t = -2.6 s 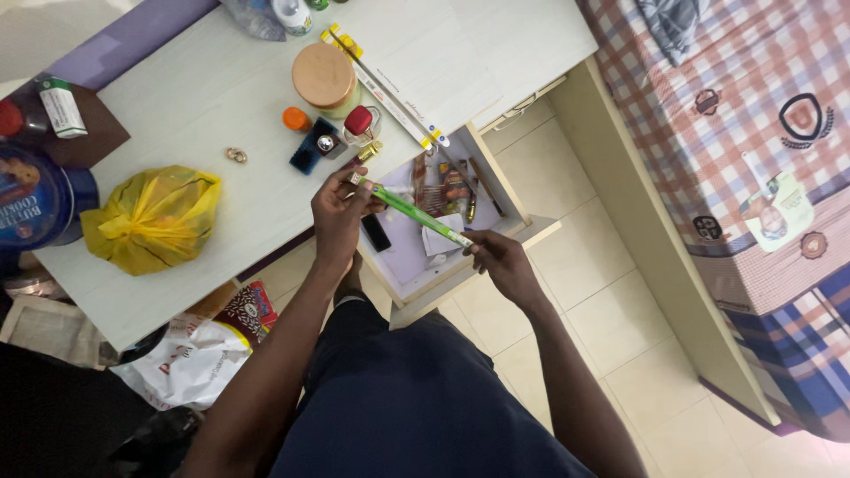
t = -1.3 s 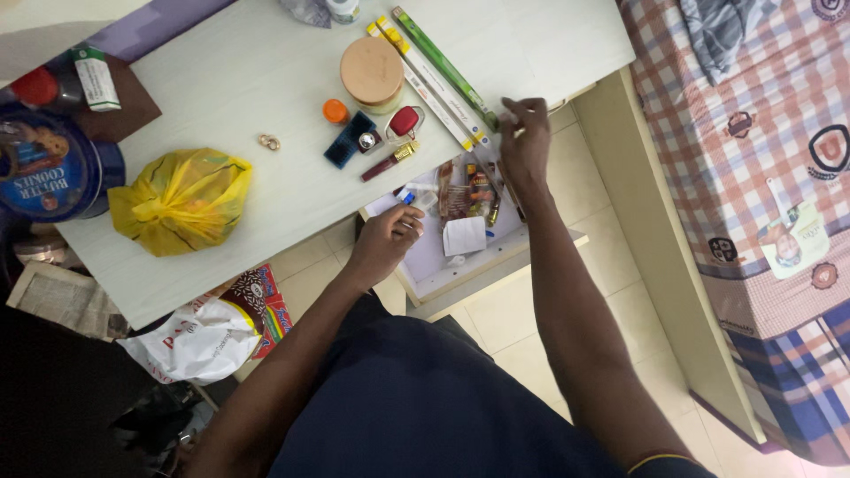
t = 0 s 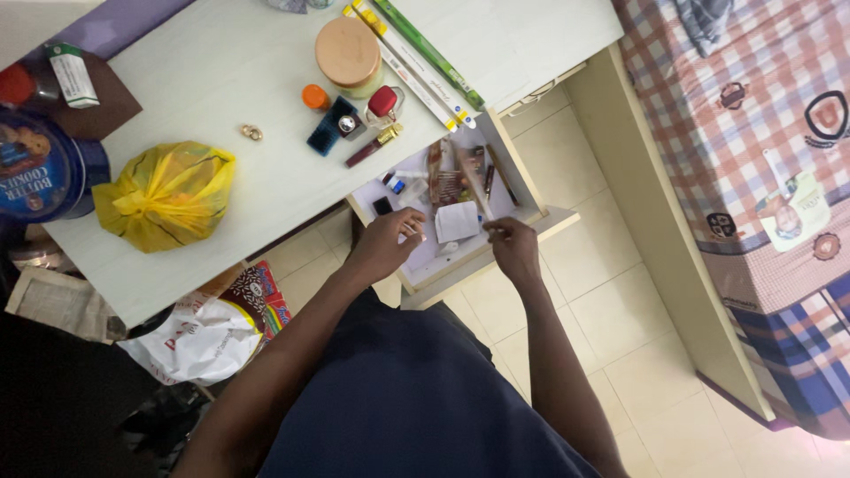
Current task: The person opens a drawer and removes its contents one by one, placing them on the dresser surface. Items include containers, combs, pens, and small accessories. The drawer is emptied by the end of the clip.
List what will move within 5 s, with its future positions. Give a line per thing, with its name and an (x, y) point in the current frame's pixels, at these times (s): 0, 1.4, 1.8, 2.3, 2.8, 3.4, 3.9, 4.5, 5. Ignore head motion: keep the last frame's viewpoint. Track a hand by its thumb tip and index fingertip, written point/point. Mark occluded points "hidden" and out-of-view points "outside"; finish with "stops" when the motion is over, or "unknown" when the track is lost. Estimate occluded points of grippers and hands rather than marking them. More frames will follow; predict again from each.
thin brown stick in clear sleeve: (474, 185) (441, 41) (443, 41) (443, 41) (443, 41) (443, 41) (443, 41) hidden hidden
dark Amber box: (469, 169) (469, 169) (469, 169) (469, 169) (464, 170) (500, 162) (492, 30) (472, 48) (472, 48)
left hand: (424, 239)/(424, 223) (425, 226)/(425, 211) (433, 222)/(432, 205) (437, 226)/(437, 209) (406, 230)/(404, 214) (405, 230)/(403, 212) (412, 229)/(410, 212) (423, 224)/(421, 206) (428, 226)/(429, 206)
right hand: (496, 234)/(487, 226) (491, 97)/(474, 74) (523, 168)/(519, 154) (481, 179)/(491, 162) (467, 180)/(482, 166) (500, 177)/(517, 152) (513, 36)/(517, 19) (518, 131)/(514, 129) (466, 215)/(464, 209)

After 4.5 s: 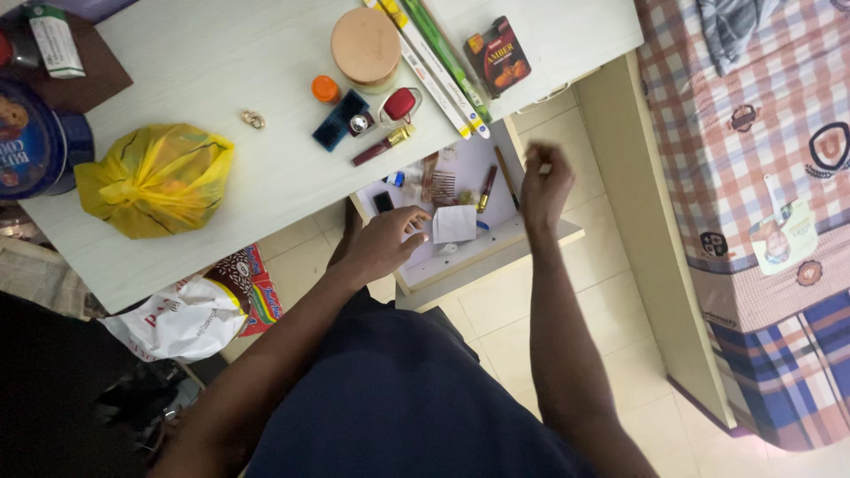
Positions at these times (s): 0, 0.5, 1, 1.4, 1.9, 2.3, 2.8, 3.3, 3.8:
folded white paper: (454, 224) (450, 225) (446, 229) (447, 237) (461, 235) (442, 236) (323, 212) (303, 167) (296, 179)
left hand: (428, 240)/(426, 219) (433, 242)/(435, 220) (424, 252)/(424, 232) (424, 254)/(423, 234) (429, 250)/(424, 229) (434, 241)/(434, 230) (325, 216)/(321, 207) (314, 186)/(296, 166) (314, 197)/(259, 166)
right hand: (534, 150)/(529, 147) (467, 224)/(466, 217) (460, 232)/(458, 221) (468, 239)/(461, 234) (486, 254)/(477, 242) (482, 258)/(471, 244) (493, 260)/(489, 243) (474, 261)/(474, 247) (467, 260)/(467, 246)

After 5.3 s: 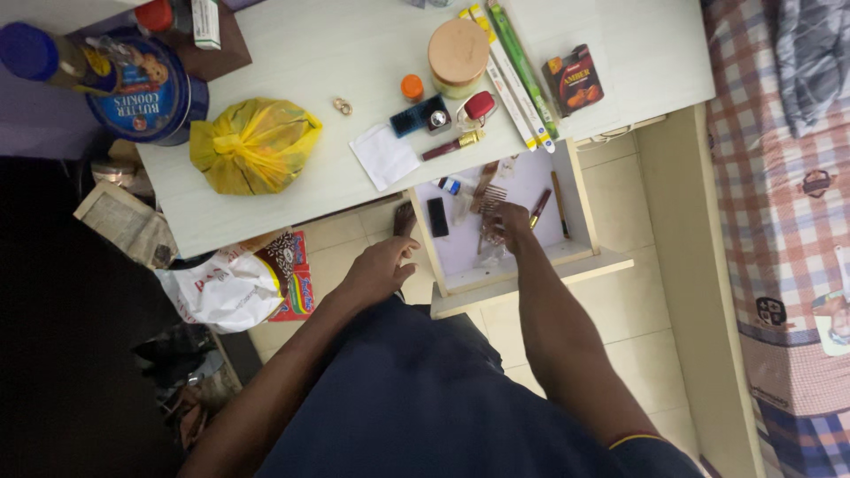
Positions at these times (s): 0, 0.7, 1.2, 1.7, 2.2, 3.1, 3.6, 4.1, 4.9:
brown wide-tooth comb: (486, 194) (502, 241) (421, 195) (364, 152) (380, 129) stops
left hand: (415, 268)/(415, 246) (467, 256)/(469, 233) (429, 220)/(427, 197) (376, 174)/(373, 165) (383, 160)/(368, 123) (430, 250)/(427, 247) (390, 250)/(391, 240) (378, 250)/(380, 240) (434, 236)/(436, 220)
right hand: (495, 204)/(489, 206) (520, 278)/(509, 271) (509, 258)/(512, 237) (511, 258)/(513, 241) (513, 264)/(516, 248) (455, 241)/(457, 230) (434, 223)/(453, 206) (441, 222)/(447, 216) (453, 241)/(447, 228)

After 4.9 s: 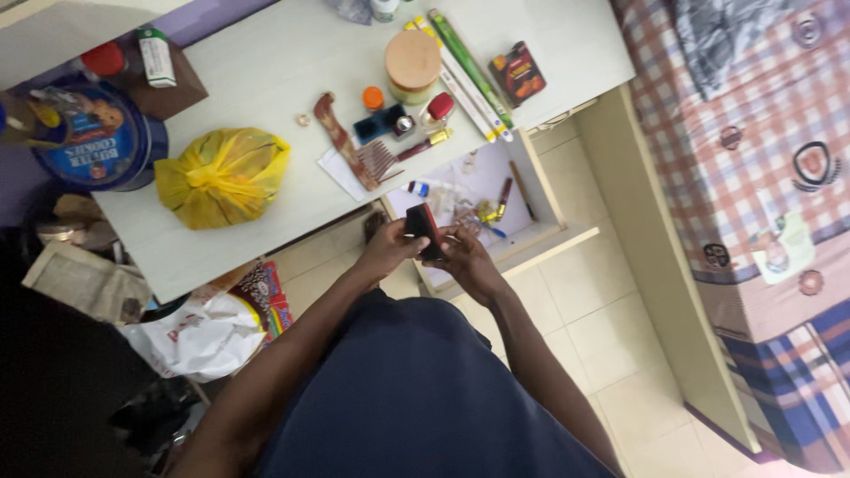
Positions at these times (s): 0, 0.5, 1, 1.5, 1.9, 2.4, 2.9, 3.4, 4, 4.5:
black rectangular case with red edge: (424, 231) (356, 191) (339, 172) stops
pen with blue cap: (491, 228) (491, 228) (491, 228) (491, 228) (483, 232) (473, 235) (463, 239) (468, 245) (467, 236) (405, 207)
left hand: (426, 243)/(424, 228) (366, 196)/(356, 191) (351, 180)/(328, 173) (350, 178)/(324, 171) (369, 221)/(366, 217) (393, 271)/(391, 256) (416, 265)/(413, 251) (458, 256)/(458, 236) (462, 251)/(458, 240) (418, 212)/(413, 203)
right hand: (446, 245)/(437, 234) (478, 249)/(474, 238) (504, 251)/(501, 243) (500, 249)/(496, 239) (477, 237)/(477, 228) (475, 244)/(466, 225) (475, 238)/(472, 226) (493, 238)/(485, 224) (492, 246)/(484, 225) (497, 241)/(492, 225)

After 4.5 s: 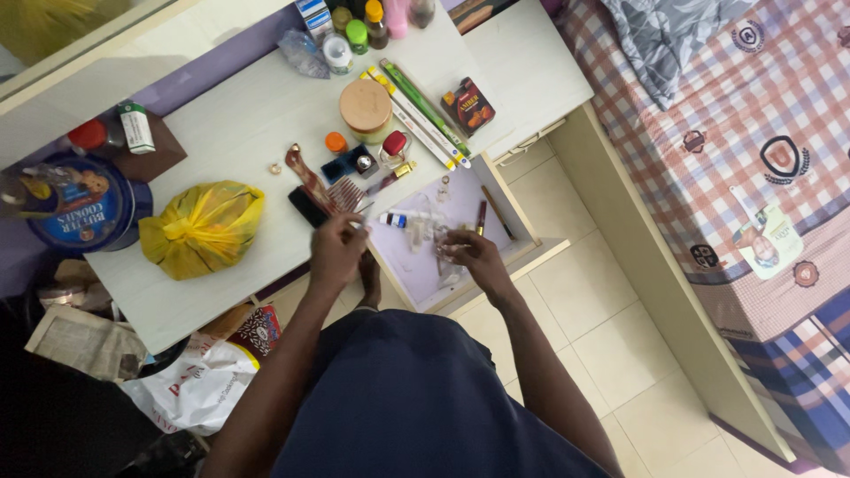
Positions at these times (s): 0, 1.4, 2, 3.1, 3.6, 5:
pen with blue cap: (359, 227) (315, 165) (321, 173) stops
small white bottle: (416, 235) (416, 235) (416, 235) (413, 226) (417, 251) (300, 224)
left hand: (369, 230)/(364, 223) (328, 192)/(307, 185) (386, 265)/(386, 256) (350, 269)/(352, 259) (384, 262)/(384, 248) (311, 228)/(291, 221)
right hand: (451, 249)/(447, 235) (456, 266)/(457, 254) (433, 263)/(432, 253) (401, 244)/(405, 230) (412, 268)/(420, 265) (440, 258)/(437, 241)

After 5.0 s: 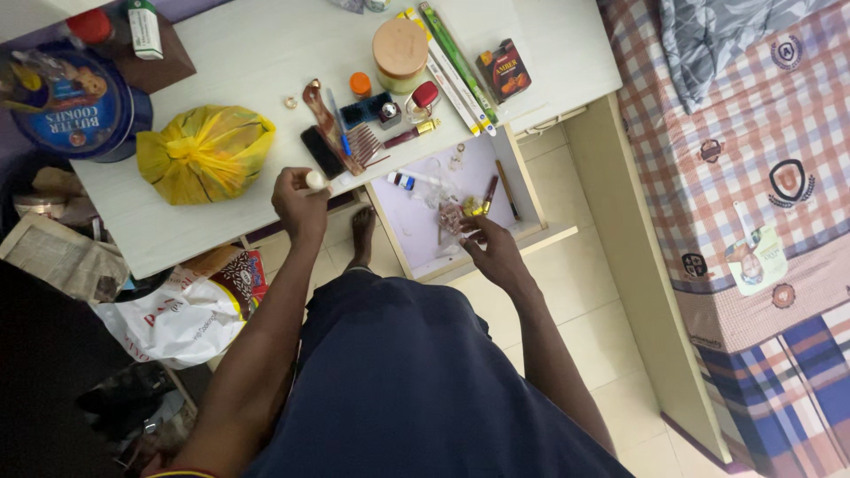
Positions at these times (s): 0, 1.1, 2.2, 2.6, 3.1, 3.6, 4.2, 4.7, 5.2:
maroon vial with gold cap: (489, 194) (489, 194) (495, 188) (503, 191) (502, 190) (469, 218) (472, 213) (450, 189) (473, 148)
left hand: (328, 188)/(309, 177) (380, 237)/(377, 229) (445, 214)/(446, 205) (435, 212)/(439, 204) (439, 222)/(442, 212) (458, 197)/(461, 189) (473, 245)/(474, 235) (456, 216)/(453, 201) (443, 122)/(460, 95)
right hand: (463, 241)/(461, 223) (462, 239)/(462, 223) (483, 205)/(491, 194) (474, 205)/(491, 203) (498, 211)/(499, 199) (473, 231)/(482, 221) (491, 225)/(500, 209) (468, 221)/(464, 215) (485, 171)/(483, 169)

